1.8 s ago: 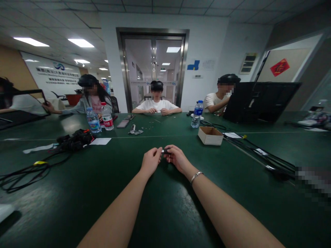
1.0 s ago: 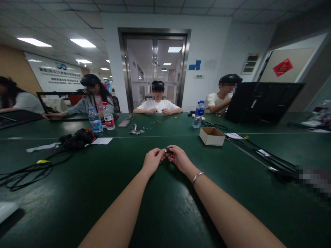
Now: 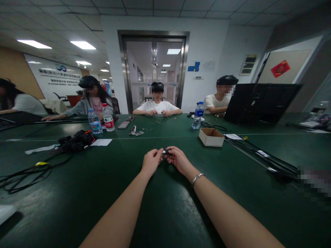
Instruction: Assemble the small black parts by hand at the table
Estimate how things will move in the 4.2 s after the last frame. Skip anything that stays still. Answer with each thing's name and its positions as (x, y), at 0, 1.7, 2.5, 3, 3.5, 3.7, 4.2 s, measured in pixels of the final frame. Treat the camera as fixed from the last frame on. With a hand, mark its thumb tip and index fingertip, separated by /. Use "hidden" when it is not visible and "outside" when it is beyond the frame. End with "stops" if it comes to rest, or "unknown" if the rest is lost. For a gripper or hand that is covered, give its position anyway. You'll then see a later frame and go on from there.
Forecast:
small black plastic part: (167, 152) (48, 180) (36, 185) (28, 188) stops
small black plastic part: (282, 177) hidden (224, 163) (168, 161) (169, 158) (172, 157) (168, 157)
small silver metal piece: (163, 152) hidden hidden hidden (158, 158) stops
left hand: (163, 149)/(162, 157) (61, 170)/(48, 178) unknown
right hand: (169, 151)/(167, 150) (264, 167)/(265, 172) (221, 161)/(221, 163) (164, 162)/(163, 159) (168, 163)/(165, 155) (169, 161)/(168, 150) (167, 161)/(164, 155)

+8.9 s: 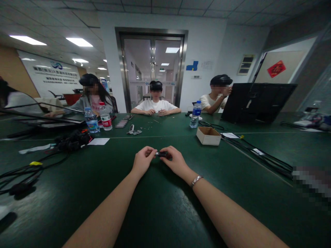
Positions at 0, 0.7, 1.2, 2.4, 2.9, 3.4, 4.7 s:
right hand: (162, 158)/(160, 153) (162, 157)/(161, 152) (162, 157)/(161, 152) (164, 157)/(163, 150) (164, 152)/(163, 149) stops

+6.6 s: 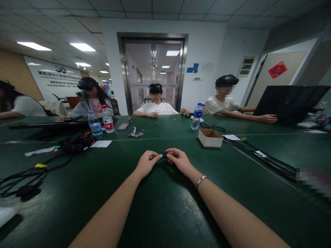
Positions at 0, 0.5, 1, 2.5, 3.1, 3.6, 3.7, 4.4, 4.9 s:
small black plastic part: (165, 156) (164, 156) (165, 156) (165, 157) (166, 156) (165, 156) (165, 157) (171, 158) (261, 164)
left hand: (160, 155)/(159, 156) (159, 153)/(158, 163) (160, 154)/(158, 164) (159, 152)/(157, 164) (161, 154)/(160, 159) (160, 153)/(157, 163) (160, 153)/(157, 163) (157, 151)/(160, 159) (159, 154)/(161, 160)
right hand: (166, 155)/(165, 151) (165, 157)/(165, 152) (165, 159)/(166, 153) (165, 159)/(165, 153) (166, 158)/(166, 152) (165, 161)/(165, 154) (165, 162)/(164, 155) (170, 159)/(170, 161) (257, 162)/(258, 167)

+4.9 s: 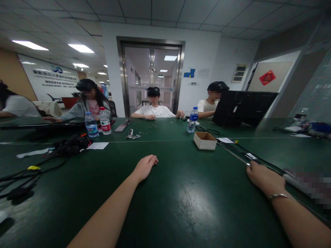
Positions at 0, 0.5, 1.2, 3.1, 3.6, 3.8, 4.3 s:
small black plastic part: (20, 194) (20, 194) (20, 194) hidden hidden hidden (164, 159)
left hand: (155, 156)/(158, 162) (157, 158)/(158, 163) (158, 166)/(159, 164) unknown
right hand: (247, 164)/(248, 168) (251, 162)/(253, 164) (247, 161)/(253, 164) (244, 155)/(249, 150) (174, 169)/(171, 163) (164, 163)/(162, 158) (160, 161)/(160, 160)

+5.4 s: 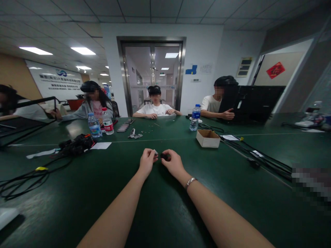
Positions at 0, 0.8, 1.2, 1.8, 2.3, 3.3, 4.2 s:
left hand: (155, 149)/(154, 152) (159, 152)/(159, 153) (159, 151)/(158, 153) (160, 152)/(159, 153) (160, 153)/(159, 152) (160, 152)/(161, 149) (161, 152)/(157, 157)

